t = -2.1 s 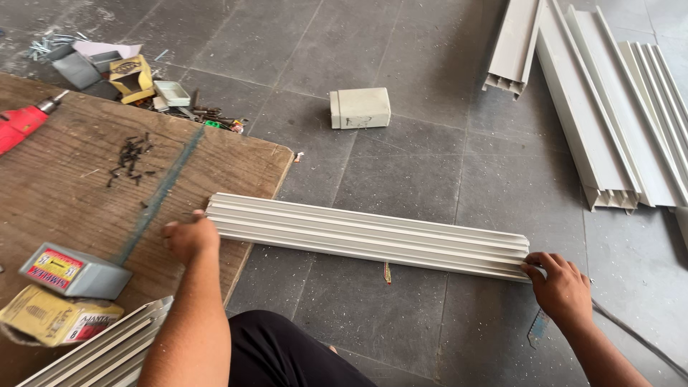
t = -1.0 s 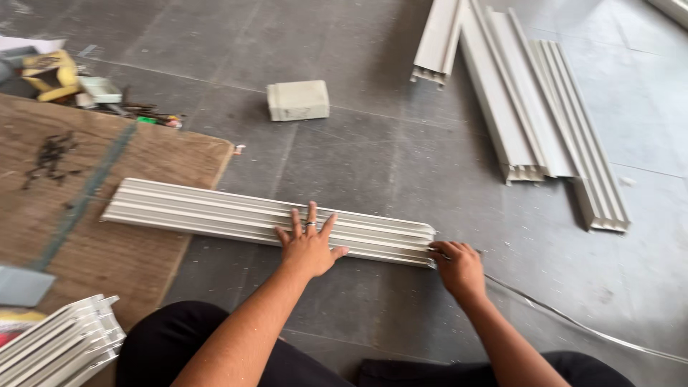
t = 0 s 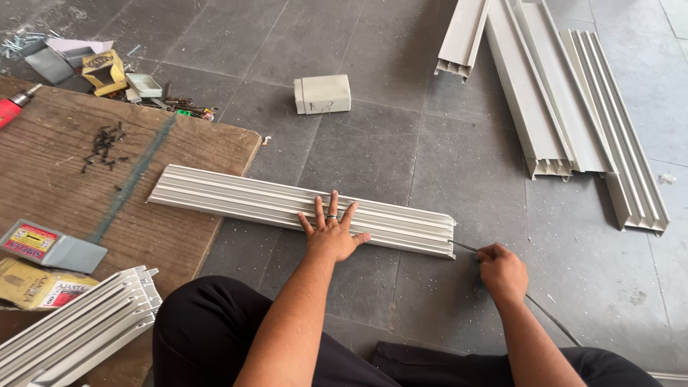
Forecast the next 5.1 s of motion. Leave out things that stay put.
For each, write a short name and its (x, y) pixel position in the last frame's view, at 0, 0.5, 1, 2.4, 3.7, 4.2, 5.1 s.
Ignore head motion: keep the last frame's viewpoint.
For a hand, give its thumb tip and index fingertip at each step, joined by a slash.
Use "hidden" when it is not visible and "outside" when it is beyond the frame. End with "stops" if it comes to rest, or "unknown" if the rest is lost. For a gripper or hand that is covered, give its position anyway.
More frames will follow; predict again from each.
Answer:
white grooved window profile: (301, 211) (308, 214) (282, 209) (284, 208) (303, 210) (304, 210) (298, 200)
long grey sealing strip: (550, 316) (555, 329) outside (677, 381) (643, 356) (643, 351) (637, 336)
blue metal cutting blade: (469, 261) (469, 261) (469, 261) (466, 270) (473, 248) (464, 240) (495, 258)
left hand: (372, 233)/(355, 199) (371, 236)/(355, 202) (361, 237)/(345, 204) (425, 244)/(424, 234) (460, 239)/(457, 236) (461, 237)/(458, 235) (451, 211)/(448, 207)
right hand: (482, 254)/(483, 252) (484, 254)/(487, 254) (472, 266)/(480, 259) (455, 275)/(456, 268) (463, 265)/(461, 263) (457, 258)/(455, 258) (462, 221)/(459, 214)

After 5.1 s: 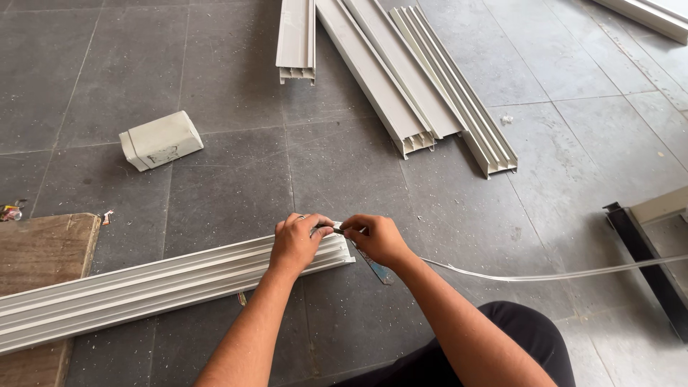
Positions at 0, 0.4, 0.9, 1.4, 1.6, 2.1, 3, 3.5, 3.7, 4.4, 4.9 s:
white grooved window profile: (161, 286) (167, 287) (161, 290) (158, 292) (185, 288) (190, 294) (191, 286) (191, 286) (191, 286) (166, 304) (172, 298)
long grey sealing strip: (516, 278) (504, 257) (502, 259) (483, 239) (460, 249) (394, 249) (376, 254) (377, 247) (378, 246) (447, 260) (453, 243)
left hand: (333, 229)/(330, 224) (324, 231)/(332, 232) (327, 234)/(325, 231) (231, 255)/(235, 255) (152, 275)/(157, 278) outside outside outside outside (252, 271)/(228, 251) (253, 268)/(231, 248)
right hand: (347, 234)/(343, 227) (349, 235)/(343, 231) (336, 243)/(341, 233) (334, 238)/(338, 233) (340, 239)/(343, 233) (337, 240)/(340, 232) (346, 231)/(351, 225) (348, 232)/(353, 226) (352, 237)/(356, 230) (350, 250)/(352, 249) (373, 249)/(375, 248)

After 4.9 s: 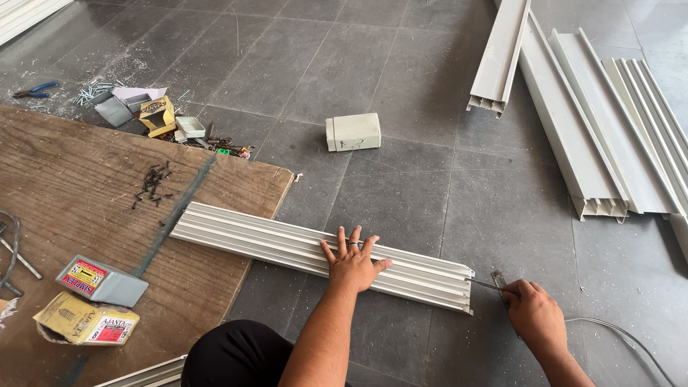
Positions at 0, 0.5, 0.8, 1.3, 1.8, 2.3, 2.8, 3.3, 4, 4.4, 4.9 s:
white grooved window profile: (320, 256) (299, 254) (297, 259) (322, 257) (304, 256) (321, 256) (334, 248) (343, 246) (358, 210) (239, 157) (308, 254)
long grey sealing strip: (613, 328) (654, 376) (650, 373) (637, 351) outside outside outside outside (626, 338) stops
blue metal cutting blade: (501, 286) (501, 286) (501, 286) (501, 286) (522, 307) (499, 303) (483, 290) (449, 310) (534, 288) stops
left hand: (391, 260)/(374, 236) (383, 262)/(366, 238) (381, 264)/(365, 244) (397, 264)/(379, 243) (390, 267)/(369, 235) (483, 288)/(477, 275) (480, 272)/(476, 267) (477, 259)/(472, 256) (382, 232)/(375, 170) (202, 104)/(176, 130) (280, 237)/(254, 260)
right hand: (507, 293)/(507, 292) (503, 284)/(504, 281) (498, 285)/(498, 281) (517, 282)/(515, 272) (513, 328)/(534, 326) (494, 314)/(495, 309) (472, 310)/(474, 304) (456, 311)/(459, 302) (478, 307)/(508, 284) (427, 279)/(472, 229) (442, 307)/(434, 252)

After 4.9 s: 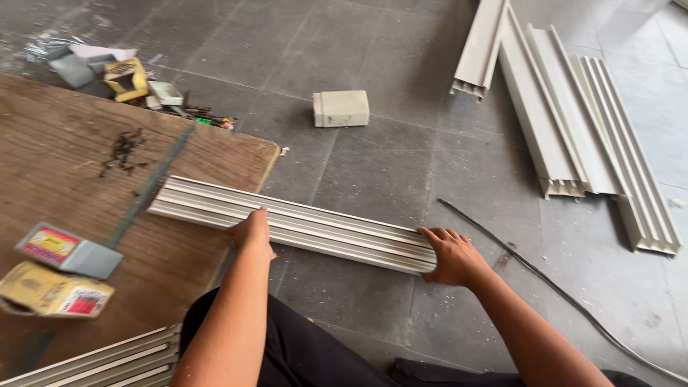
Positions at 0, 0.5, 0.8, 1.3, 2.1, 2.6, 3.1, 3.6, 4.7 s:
white grooved window profile: (296, 226) (299, 225) (297, 225) (304, 224) (306, 224) (301, 222) (294, 223) (314, 219) (332, 217)
long grey sealing strip: (559, 290) (611, 349) (616, 344) (630, 362) (656, 381) (657, 373) (664, 376) (611, 310) (560, 293)
left hand: (264, 209)/(233, 233) (360, 258)/(348, 221) (414, 259)/(412, 217) (452, 272)/(449, 248) (440, 254)/(442, 252) (431, 248)/(433, 250) (411, 243)/(411, 241) (260, 219)/(266, 216) (184, 213)/(168, 210)
right hand: (422, 279)/(417, 228) (491, 244)/(497, 244) (483, 266)/(477, 264) (489, 260)/(476, 258) (462, 264)/(457, 258) (456, 264)/(453, 258) (445, 260)/(448, 254) (470, 256)/(474, 254) (474, 258)/(480, 255)

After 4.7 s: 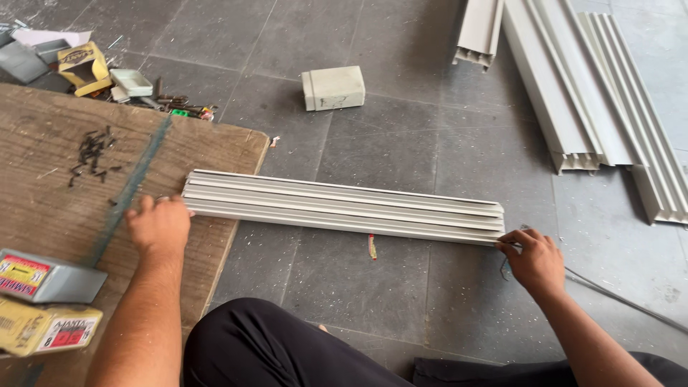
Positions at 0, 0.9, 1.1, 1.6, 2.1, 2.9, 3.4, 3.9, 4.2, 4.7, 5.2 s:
white grooved window profile: (344, 207) (317, 208) (316, 209) (301, 206) (313, 208) (326, 208) (326, 208) (326, 208) (326, 208) (326, 208) (350, 208)
long grey sealing strip: (607, 292) (628, 321) (622, 323) outside outside outside outside outside outside outside outside
blue metal cutting blade: (515, 242) (515, 242) (515, 242) (515, 242) (507, 239) (503, 236) (500, 233) (500, 244) (490, 248) (461, 293) (476, 242)
left hand: (189, 213)/(172, 210) (386, 247)/(380, 208) (386, 250)/(378, 208) (388, 253)/(376, 206) (396, 255)/(381, 206) (391, 226)/(372, 196) (407, 224)/(398, 210) (420, 237)/(414, 223) (419, 238)/(413, 223) (441, 240)/(440, 225) (498, 255)/(495, 249)
right hand: (497, 245)/(503, 242) (490, 265)/(489, 264) (496, 266)/(497, 265) (504, 259)/(504, 256) (507, 255)/(516, 255) (531, 253)/(537, 255) (506, 250)/(516, 243) (511, 253)/(524, 252) (504, 256)/(524, 252) (479, 305)/(476, 292) (488, 256)/(485, 255)

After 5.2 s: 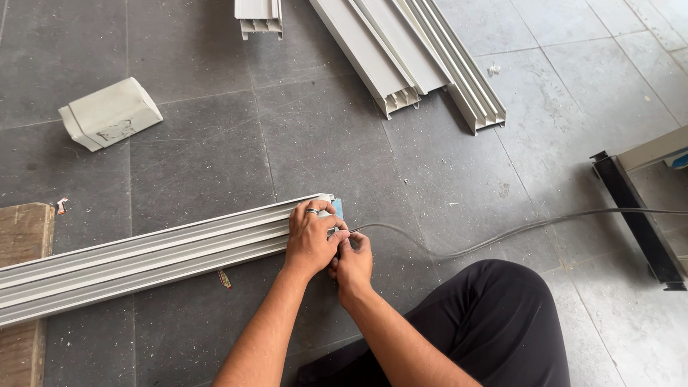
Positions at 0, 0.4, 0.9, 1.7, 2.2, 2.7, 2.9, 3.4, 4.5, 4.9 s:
white grooved window profile: (161, 261) (157, 267) (156, 271) (152, 265) (146, 270) (162, 271) (162, 271) (140, 276) (150, 276) (140, 277)
long grey sealing strip: (511, 232) (510, 226) (519, 256) (512, 244) (467, 222) (396, 243) (380, 242) (458, 250) (476, 209) (500, 216)
blue metal cutting blade: (340, 220) (353, 251) (376, 188) stops
left hand: (347, 234)/(343, 229) (341, 215)/(335, 211) (323, 223)/(324, 217) (307, 221)/(310, 221) (122, 275)/(141, 269) outside outside (185, 288)/(161, 248) (194, 279)/(167, 248) (198, 275)/(169, 245)
right hand: (344, 236)/(344, 235) (347, 271)/(352, 264) (341, 224)/(337, 217) (326, 232)/(331, 223) (334, 225)/(337, 218) (342, 220)/(345, 212) (345, 222)/(347, 214) (338, 226)/(338, 218) (383, 217)/(384, 214) (388, 213)/(390, 210)

